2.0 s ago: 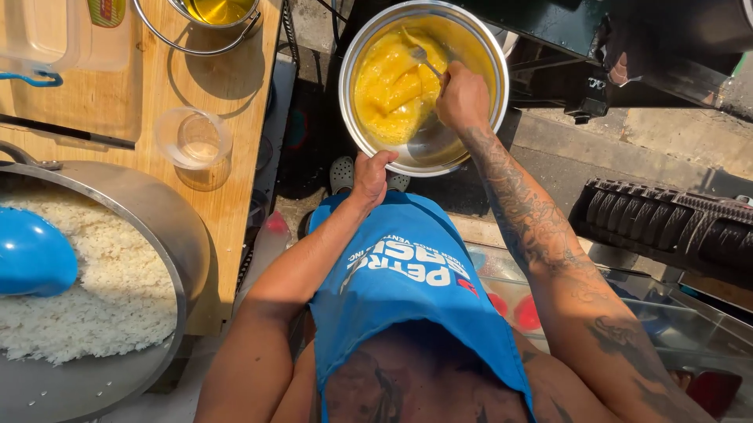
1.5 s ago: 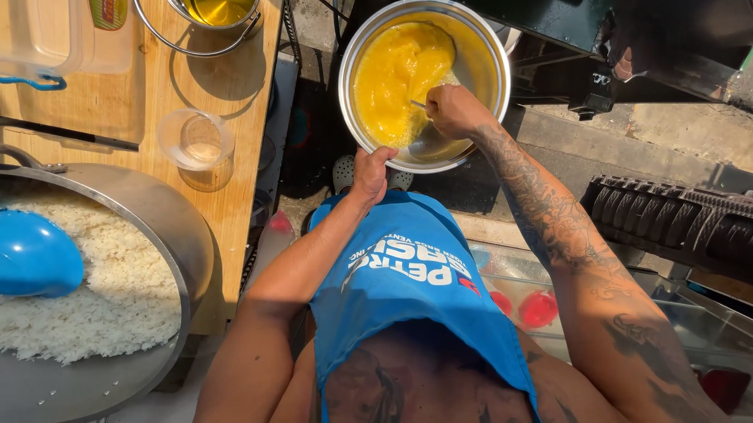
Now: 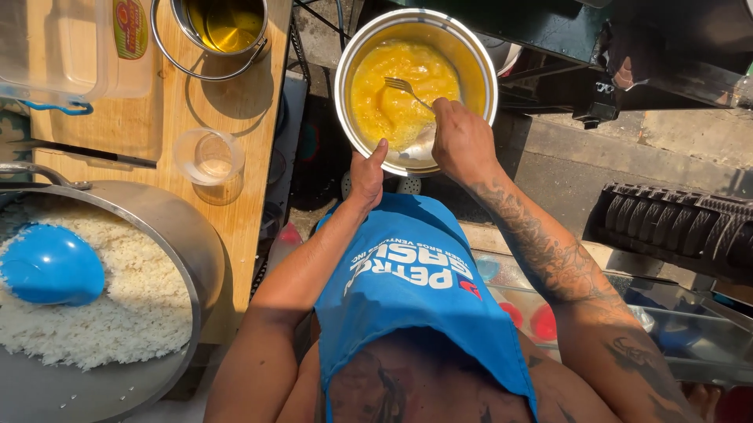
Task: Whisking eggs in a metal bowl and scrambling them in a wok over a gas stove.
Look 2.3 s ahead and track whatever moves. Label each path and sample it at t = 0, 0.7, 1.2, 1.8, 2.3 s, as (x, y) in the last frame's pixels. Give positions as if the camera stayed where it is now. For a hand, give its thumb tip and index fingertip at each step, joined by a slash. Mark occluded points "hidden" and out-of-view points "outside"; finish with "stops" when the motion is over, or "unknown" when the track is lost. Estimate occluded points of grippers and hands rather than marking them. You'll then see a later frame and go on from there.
stainless steel mixing bowl: (415, 92) (425, 56) outside outside outside
metal fork: (424, 103) (378, 136) (337, 69) outside outside
left hand: (391, 140)/(380, 127) (401, 126)/(380, 106) (360, 60)/(343, 6) outside outside
right hand: (444, 121)/(434, 118) (391, 153)/(384, 144) (521, 158)/(520, 133) (546, 184)/(541, 181) (569, 185)/(564, 184)

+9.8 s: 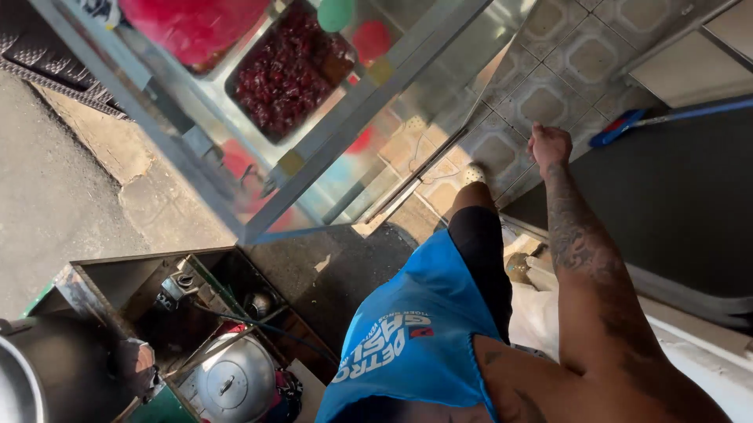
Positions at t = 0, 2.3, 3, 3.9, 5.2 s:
stainless steel mixing bowl: hidden hidden outside outside (573, 130)
metal fork: hidden hidden outside outside (650, 84)
right hand: (535, 127)/(528, 141) outside outside outside outside

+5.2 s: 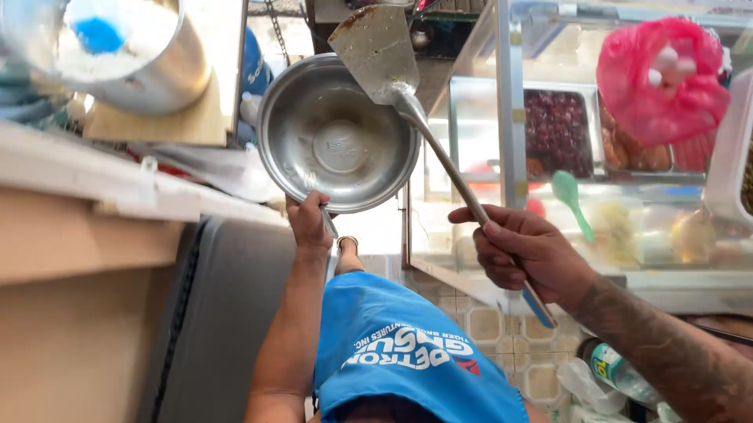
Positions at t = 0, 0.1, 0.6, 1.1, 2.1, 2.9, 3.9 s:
stainless steel mixing bowl: (338, 134) (342, 103) outside outside outside outside outside
metal fork: (321, 208) (320, 178) (266, 37) outside outside outside outside
long metal wok spatula: (447, 162) (443, 122) outside outside outside outside outside
left hand: (325, 195)/(298, 178) (324, 173)/(300, 157) (270, 22)/(259, 17) outside outside outside outside
right hand: (486, 225)/(454, 215) (476, 184)/(446, 178) outside outside outside outside outside

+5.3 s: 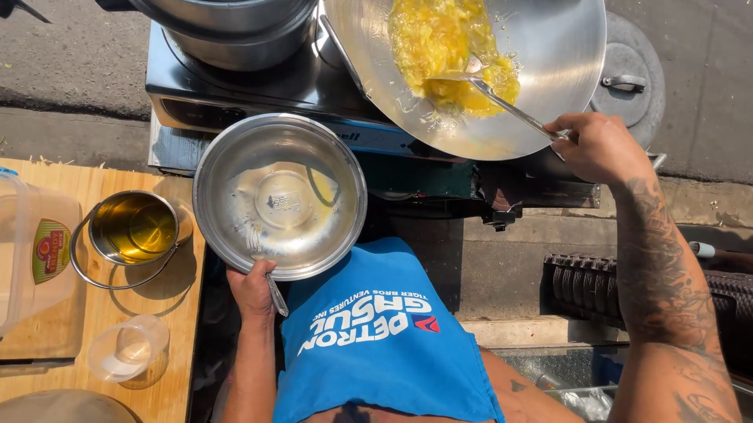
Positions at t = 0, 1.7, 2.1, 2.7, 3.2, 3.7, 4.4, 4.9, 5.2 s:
stainless steel mixing bowl: (280, 197) (305, 202) (321, 224) (299, 214) (286, 208) (283, 207) (284, 204) (284, 217) (287, 221)
metal fork: (266, 273) (287, 271) (316, 302) (283, 293) (266, 288) (261, 287) (269, 284) (287, 298) (292, 303)
long metal wok spatula: (508, 106) (537, 113) (542, 98) (519, 128) (495, 130) (472, 108) (474, 71) (501, 63) (548, 64)
left hand: (272, 261)/(255, 242) (298, 260)/(283, 257) (323, 288)/(302, 272) (299, 283)/(267, 258) (273, 277)/(255, 254) (268, 276)/(252, 255) (277, 275)/(256, 255) (293, 286)/(262, 262) (298, 289)/(276, 268)
right hand: (557, 137)/(545, 130) (576, 158)/(551, 150) (606, 147)/(562, 128) (573, 168)/(563, 152) (554, 176)/(542, 166) (513, 152)/(505, 140) (514, 116)/(506, 107) (545, 100)/(535, 94) (594, 95)/(586, 90)

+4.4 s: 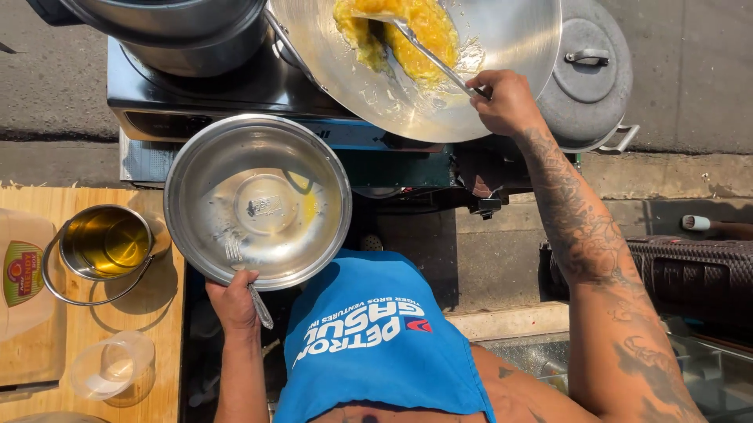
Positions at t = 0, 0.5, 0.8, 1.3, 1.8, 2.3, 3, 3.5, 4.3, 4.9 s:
stainless steel mixing bowl: (258, 202) (258, 214) (261, 219) (260, 224) (265, 219) (263, 221) (276, 207) (269, 202) (264, 206) (271, 208)
metal fork: (248, 282) (265, 295) (272, 299) (268, 304) (269, 300) (269, 300) (274, 287) (268, 285) stops
long metal wok spatula: (433, 58) (459, 48) (506, 46) (494, 44) (475, 48) (564, 107) (496, 53) (488, 74) (542, 138) (462, 104)
left hand: (254, 272)/(233, 254) (270, 281)/(239, 260) (276, 285)/(254, 265) (274, 293)/(252, 273) (275, 288)/(253, 268) (273, 287)/(248, 267) (280, 275)/(255, 256) (274, 274)/(250, 252) (271, 277)/(243, 256) (272, 278)/(248, 259)
right hand: (476, 98)/(468, 91) (505, 80)/(495, 76) (552, 72)/(544, 68) (538, 68)/(531, 63) (518, 78)/(511, 74) (638, 128)/(629, 126) (537, 86)/(527, 75) (534, 109)/(523, 98) (614, 160)/(600, 155) (516, 141)/(503, 132)

